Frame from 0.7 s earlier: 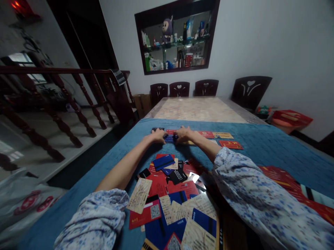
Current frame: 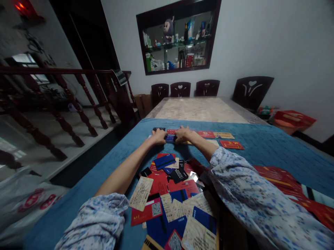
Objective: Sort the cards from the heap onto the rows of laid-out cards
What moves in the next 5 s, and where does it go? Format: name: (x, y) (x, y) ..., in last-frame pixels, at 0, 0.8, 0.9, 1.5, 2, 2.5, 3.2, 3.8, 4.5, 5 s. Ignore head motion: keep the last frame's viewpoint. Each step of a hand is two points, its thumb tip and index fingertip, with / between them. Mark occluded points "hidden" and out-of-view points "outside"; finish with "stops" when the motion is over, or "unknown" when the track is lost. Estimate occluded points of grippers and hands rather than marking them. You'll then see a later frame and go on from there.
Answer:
blue card with a black stripe on the back: (164, 161) (164, 161) (164, 161) (164, 161) (163, 163) (162, 160) (161, 154) stops
left hand: (164, 143)/(168, 137) (160, 150)/(164, 146) (159, 151)/(163, 148) (159, 163)/(161, 161) (159, 170)/(162, 164) (156, 162)/(159, 163) (151, 159)/(160, 152) (152, 161)/(158, 152) (155, 162)/(159, 149) (155, 161)/(159, 149)
right hand: (178, 144)/(177, 139) (176, 146)/(171, 141) (176, 148)/(171, 143) (172, 162)/(167, 156) (168, 170)/(167, 161) (166, 161)/(166, 162) (171, 158)/(162, 151) (170, 160)/(162, 150) (168, 161)/(163, 147) (168, 162)/(165, 150)

